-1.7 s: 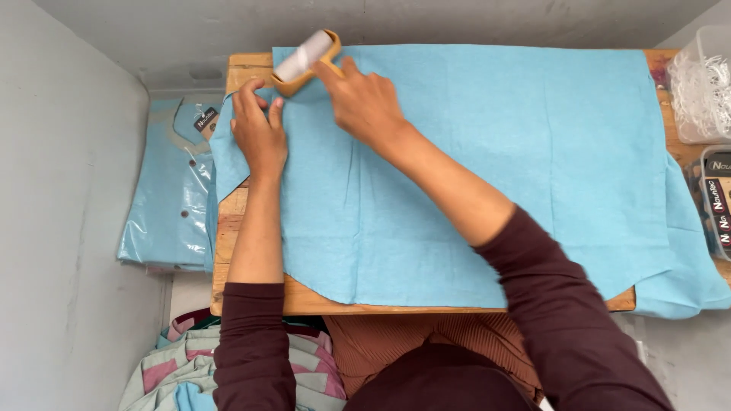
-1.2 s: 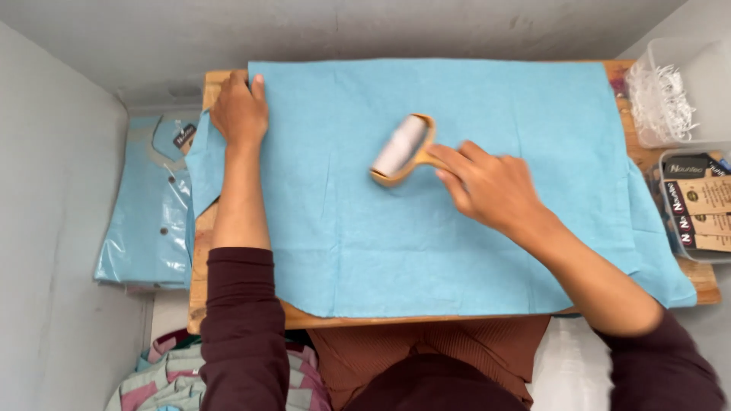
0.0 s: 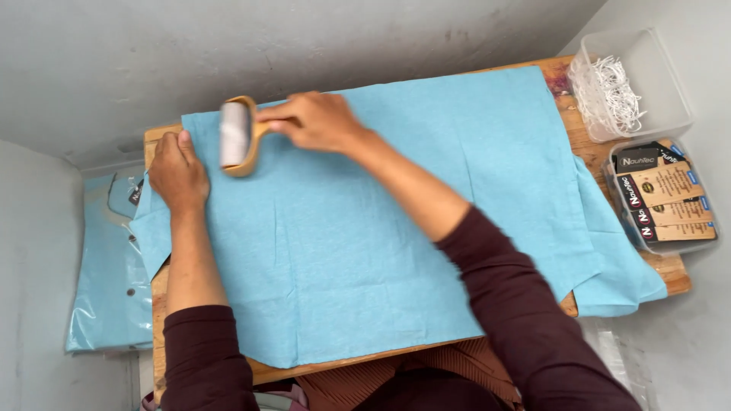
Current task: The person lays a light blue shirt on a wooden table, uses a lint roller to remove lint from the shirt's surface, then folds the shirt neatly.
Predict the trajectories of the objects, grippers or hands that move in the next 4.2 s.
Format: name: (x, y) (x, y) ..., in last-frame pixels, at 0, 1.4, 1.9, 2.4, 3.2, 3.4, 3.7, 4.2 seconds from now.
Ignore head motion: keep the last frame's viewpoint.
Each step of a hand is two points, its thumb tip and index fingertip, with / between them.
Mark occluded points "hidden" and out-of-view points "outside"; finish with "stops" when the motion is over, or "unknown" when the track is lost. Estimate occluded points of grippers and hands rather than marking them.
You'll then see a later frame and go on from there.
lint roller with yellow handle: (240, 135) (528, 255) (495, 91) (528, 171) (503, 210) (449, 140) (423, 89) (436, 150)
left hand: (181, 132)/(185, 150) (195, 131)/(185, 148) stops
right hand: (279, 122)/(260, 114) (560, 304)/(546, 271) (510, 127)/(508, 101) (543, 214)/(543, 182) (533, 254)/(523, 219) (472, 178)/(466, 148) (443, 125)/(438, 98) (461, 184)/(453, 153)

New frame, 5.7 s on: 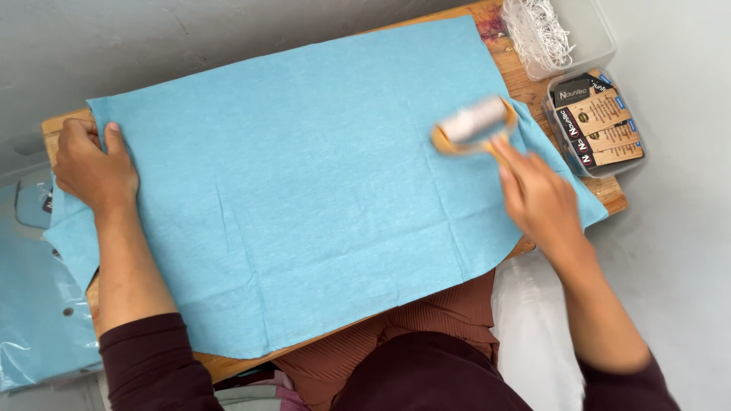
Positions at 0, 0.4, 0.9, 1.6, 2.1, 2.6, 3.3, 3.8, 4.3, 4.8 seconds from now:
lint roller with yellow handle: (475, 123) (486, 107) (479, 101) (292, 88) (341, 114) (111, 162) (146, 136) (252, 112) (91, 112) (304, 143)
left hand: (107, 125)/(100, 139) (107, 126)/(100, 138) (106, 126)/(98, 137) (137, 173)/(85, 156) (117, 184)/(114, 189) (85, 190)/(71, 180) (110, 192)/(75, 167) (110, 194)/(74, 168) (106, 195)/(74, 169) (98, 185)/(79, 163)
right hand: (506, 169)/(492, 140) (509, 145)/(501, 115) (497, 151)/(494, 119) (337, 119)/(312, 93) (386, 102)/(366, 97) (160, 148)/(139, 149) (180, 118)/(163, 118) (285, 94)/(270, 93) (129, 99)/(108, 100) (345, 142)/(326, 137)

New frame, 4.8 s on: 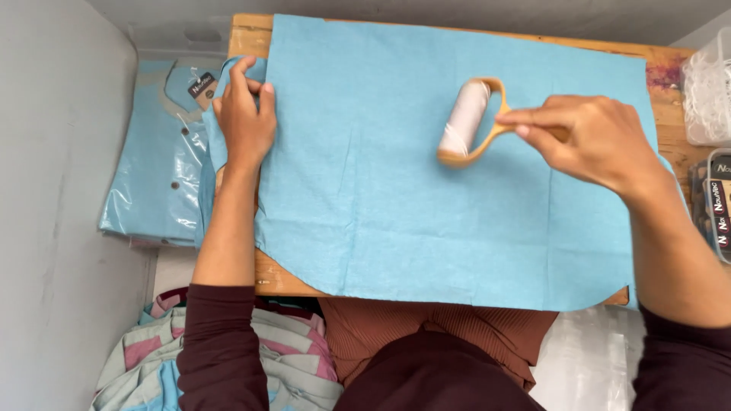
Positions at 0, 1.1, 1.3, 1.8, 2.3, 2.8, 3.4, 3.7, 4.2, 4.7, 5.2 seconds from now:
lint roller with yellow handle: (469, 120) (344, 207) (277, 202) (515, 254) (407, 260) (544, 262) (621, 265) (442, 198) (402, 182) (601, 195) (608, 189)
left hand: (266, 88)/(258, 64) (227, 206)/(240, 184) (211, 222)/(217, 197) (279, 223)/(265, 228) (271, 224)/(260, 209) (275, 211)/(255, 183) (265, 200)/(249, 165) (264, 207)/(245, 170) (264, 242)/(250, 205) (263, 175)/(249, 155) (274, 71)/(256, 57)
right hand: (513, 133)/(492, 122) (386, 222)/(365, 215) (321, 214)/(296, 210) (568, 279)/(543, 262) (454, 266)/(437, 262) (603, 286)/(582, 273) (700, 286)/(671, 268) (487, 208)/(467, 204) (444, 186)/(431, 185) (661, 220)/(642, 202) (670, 211)/(650, 193)

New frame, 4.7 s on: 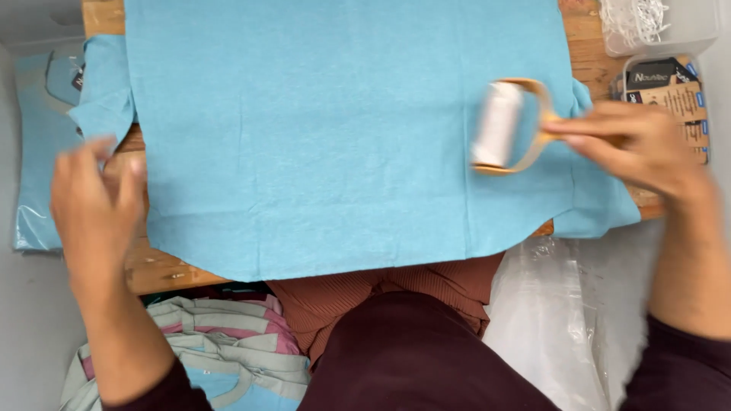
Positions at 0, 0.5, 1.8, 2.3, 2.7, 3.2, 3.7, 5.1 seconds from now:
lint roller with yellow handle: (503, 126) (514, 118) (517, 72) (530, 103) (473, 111) (441, 92) (436, 130) (170, 8)
left hand: (135, 164)/(115, 145) (143, 45)/(119, 32) (139, 4)/(123, 22) unknown
right hand: (561, 143)/(542, 126) (574, 132)/(555, 115) (526, 117)/(529, 83) (539, 160)/(542, 128) (504, 166)/(495, 126) (460, 154)/(454, 116) (465, 190)/(456, 153) (219, 7)/outside

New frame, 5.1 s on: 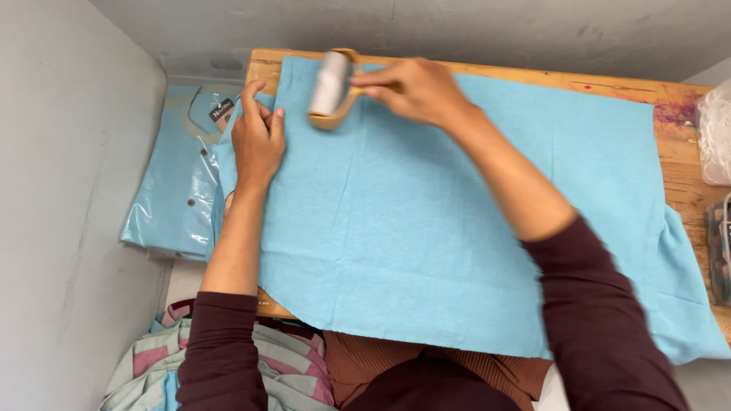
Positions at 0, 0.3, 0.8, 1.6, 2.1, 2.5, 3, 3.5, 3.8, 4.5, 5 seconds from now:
lint roller with yellow handle: (335, 86) (483, 135) (313, 170) (280, 260) (599, 321) (489, 104) (650, 264) (632, 151) (643, 331) outside outside
light blue shirt with grey yoke: (457, 208) (457, 208) (457, 208) (457, 208) (457, 208) (457, 208) (457, 208) (457, 208) (457, 208) (461, 222) (460, 256)
left hand: (276, 109)/(264, 85) (275, 104)/(270, 81) (291, 106)/(273, 71) (299, 109)/(279, 80) (309, 109)/(285, 72) (288, 112)/(281, 81) (285, 114)/(284, 82) (271, 113)/(290, 91) (271, 109)/(290, 89) (293, 124)/(301, 99) (333, 196)/(339, 169)
right hand: (373, 91)/(357, 82) (524, 156)/(507, 140) (352, 195)/(335, 176) (321, 284)/(301, 267) (677, 359)/(646, 329) (535, 131)/(523, 110) (701, 311)/(683, 278) (632, 204)/(645, 169) (658, 409)/(667, 366) outside outside

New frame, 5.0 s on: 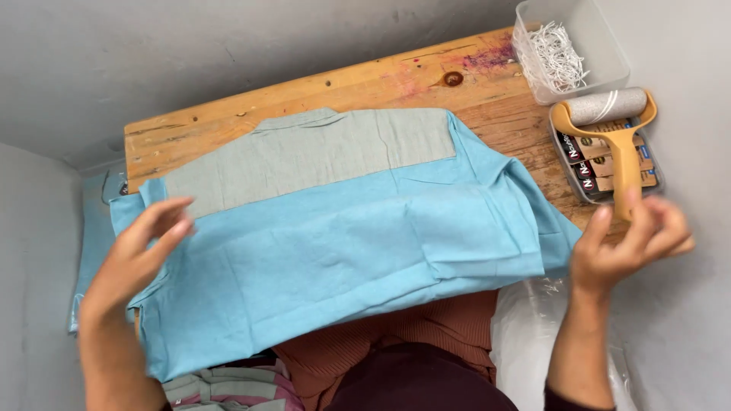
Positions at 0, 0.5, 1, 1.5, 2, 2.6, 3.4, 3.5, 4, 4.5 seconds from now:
light blue shirt with grey yoke: (343, 240) (355, 237) (313, 227) (338, 167) (321, 186) (346, 199) (338, 194) (324, 194) stops
left hand: (189, 226)/(199, 202) (455, 147)/(462, 119) (161, 93)/(151, 86) outside (173, 273)/(155, 256) (177, 369)/(156, 363) (135, 353)/(89, 339) (210, 305)/(182, 281) (180, 282)/(157, 256) (217, 167)/(207, 138)
right hand: (610, 209)/(625, 193) (484, 295)/(491, 272) (517, 291)/(517, 278) (649, 70)/(648, 65) (466, 229)/(483, 222) (576, 237)/(606, 219) unknown

